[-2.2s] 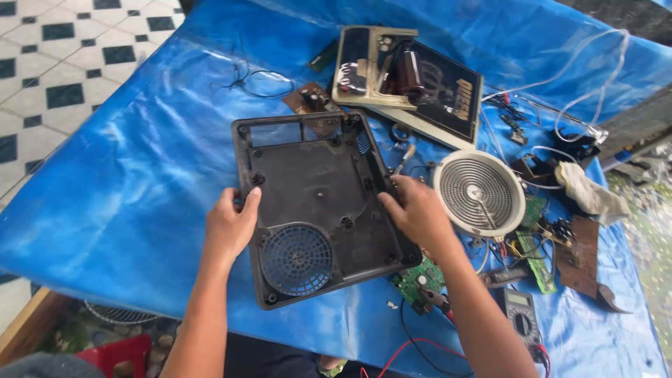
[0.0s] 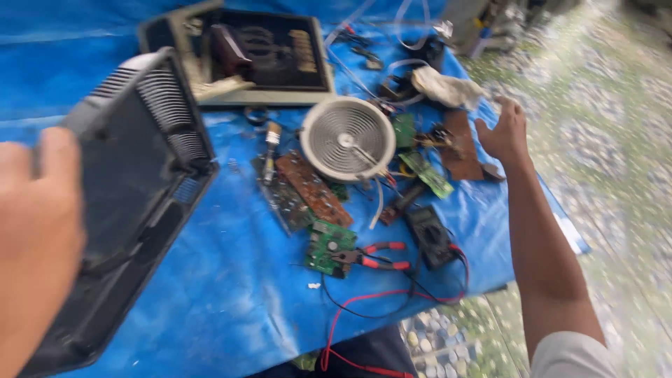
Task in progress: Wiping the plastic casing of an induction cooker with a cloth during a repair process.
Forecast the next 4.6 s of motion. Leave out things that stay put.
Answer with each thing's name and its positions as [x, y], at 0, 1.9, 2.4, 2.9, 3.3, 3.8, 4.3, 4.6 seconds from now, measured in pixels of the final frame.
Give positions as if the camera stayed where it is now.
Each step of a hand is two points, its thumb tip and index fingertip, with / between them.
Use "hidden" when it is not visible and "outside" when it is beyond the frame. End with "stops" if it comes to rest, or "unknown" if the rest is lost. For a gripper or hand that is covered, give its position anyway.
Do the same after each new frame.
black plastic cooker casing: [121, 205] [55, 253] [26, 278] [9, 261] [15, 270] [5, 252] outside [10, 247]
white cloth with yellow trim: [448, 88] [388, 9] [0, 206] [4, 241] [16, 237] [17, 211] [41, 241] [138, 197]
left hand: [49, 189]/[57, 164] outside/[62, 179] outside/[21, 170] outside/[8, 171] outside/[26, 165] outside/[32, 159] outside outside/[2, 122]
right hand: [478, 119]/[500, 98] [403, 49]/[418, 25] outside outside/[15, 245] [11, 223]/[8, 218] [15, 218]/[12, 201] [58, 263]/[58, 256] [159, 194]/[155, 192]

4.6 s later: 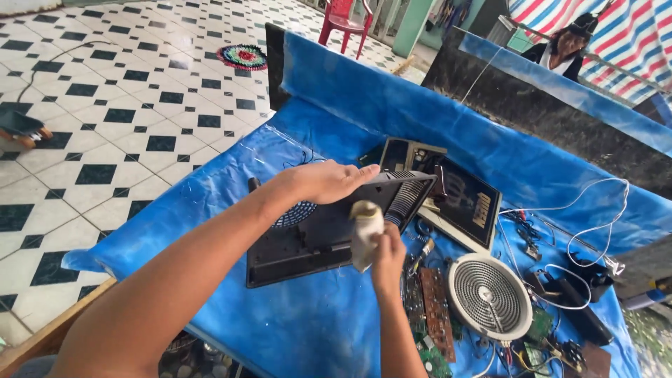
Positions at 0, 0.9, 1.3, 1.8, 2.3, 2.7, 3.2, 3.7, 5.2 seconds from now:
white cloth with yellow trim: [365, 233] [421, 266] [418, 265] [421, 266] [412, 268] [421, 271] [429, 284] [439, 289] [430, 298]
left hand: [374, 166]/[367, 171] [383, 172]/[365, 190] [379, 174]/[354, 203] [381, 172]/[353, 203] [380, 171]/[360, 199] [379, 171]/[370, 178] [381, 171]/[370, 174] [380, 165]/[357, 187] [382, 174]/[367, 180]
right hand: [375, 239]/[371, 235] [440, 263]/[434, 255] [399, 284]/[395, 268] [390, 286]/[390, 285] [418, 266]/[417, 265] [453, 263]/[445, 260] [468, 256]/[457, 253] [493, 250]/[485, 242] [437, 301]/[439, 297]

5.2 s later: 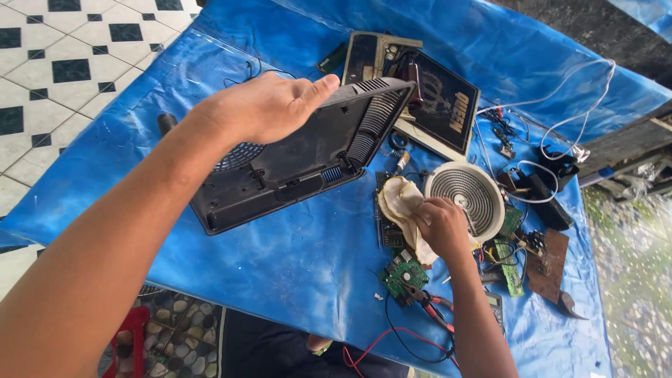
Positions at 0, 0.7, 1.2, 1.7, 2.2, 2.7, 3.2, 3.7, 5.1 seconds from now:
black plastic cooker casing: [294, 152] [287, 154] [283, 144] [288, 144] [291, 146] [288, 146] [288, 146] hidden [241, 167]
white cloth with yellow trim: [405, 213] [322, 136] [306, 172] [353, 216] [354, 212] [356, 220] [359, 235] [355, 235] [364, 253]
left hand: [336, 81]/[320, 91] [336, 70]/[303, 117] [326, 58]/[302, 109] [324, 70]/[305, 115] [328, 80]/[286, 123] [327, 83]/[308, 120] [325, 82]/[310, 118] unknown
right hand: [412, 216]/[414, 211] [328, 138]/[335, 119] [313, 164]/[317, 146] [366, 197]/[367, 193] [350, 220]/[350, 200] [390, 225]/[378, 227] [364, 232]/[365, 211] [358, 240]/[360, 222] [358, 237]/[355, 215]

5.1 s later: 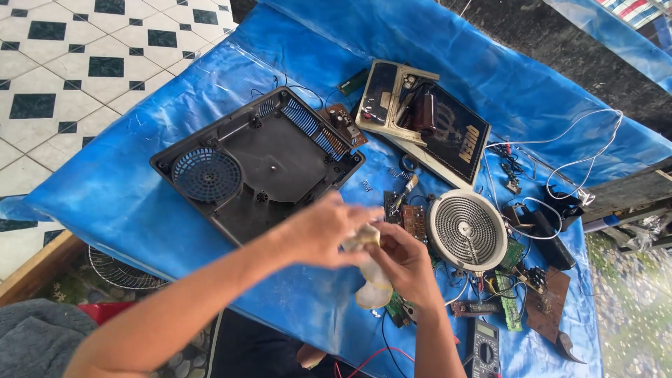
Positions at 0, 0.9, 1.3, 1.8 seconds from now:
white cloth with yellow trim: [370, 268] [348, 283] [306, 305] [295, 311]
small clear plastic scrap: hidden hidden [425, 231] [326, 271]
left hand: [367, 255]/[383, 212] [346, 293]/[345, 284] [290, 322]/[294, 306] [332, 295]/[323, 267]
right hand: [366, 251]/[365, 230] [370, 278]/[368, 271] [435, 232]/[432, 233] [336, 275]/[337, 266]

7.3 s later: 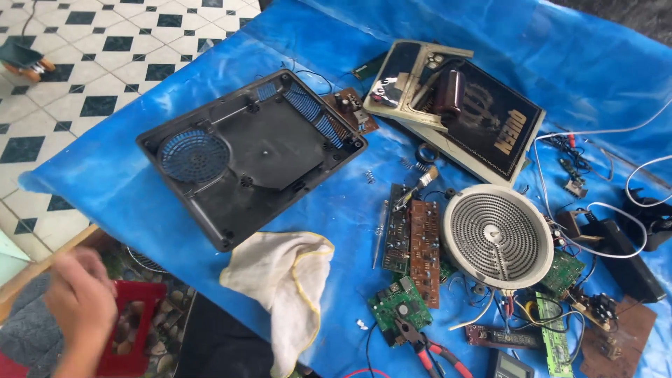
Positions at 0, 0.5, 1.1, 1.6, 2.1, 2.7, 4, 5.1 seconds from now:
black plastic cooker casing: [254, 158] [271, 178] [292, 197] [308, 194] [306, 198] [310, 195] [301, 197] [304, 192]
white cloth with yellow trim: [284, 286] [284, 286] [333, 283] [298, 252] [297, 239] [295, 239] [334, 162] [341, 171]
left hand: [60, 256]/[108, 273] [200, 126]/[191, 141] [234, 151]/[217, 165] [247, 169]/[232, 194] [240, 163]/[228, 195] [245, 164]/[232, 193] [241, 162]/[232, 187] [243, 163]/[235, 183]
right hand: outside/[453, 364] [338, 319]/[340, 290] [373, 287]/[371, 274] [286, 268]/[292, 262] [274, 252]/[274, 241] [287, 257]/[285, 244] [335, 171]/[333, 151] [348, 176]/[349, 167]

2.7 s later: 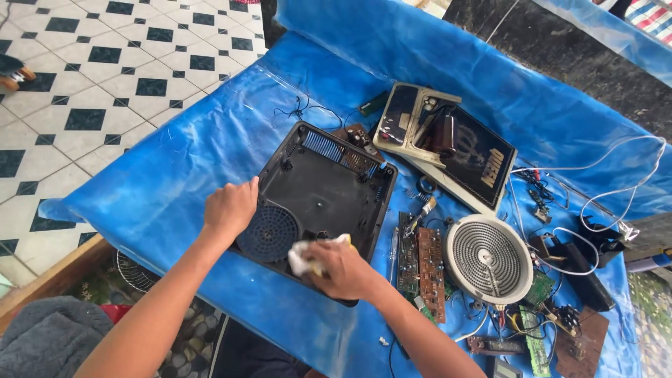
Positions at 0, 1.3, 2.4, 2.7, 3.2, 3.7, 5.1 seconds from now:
white cloth with yellow trim: [313, 255] [336, 178] [340, 185] [343, 195] [316, 212] [314, 169] [308, 174]
right hand: [308, 273]/[305, 260] [337, 186]/[336, 168] [347, 190]/[348, 181] [347, 199]/[344, 185] [325, 224]/[312, 209] [315, 177]/[309, 164] [317, 186]/[303, 168]

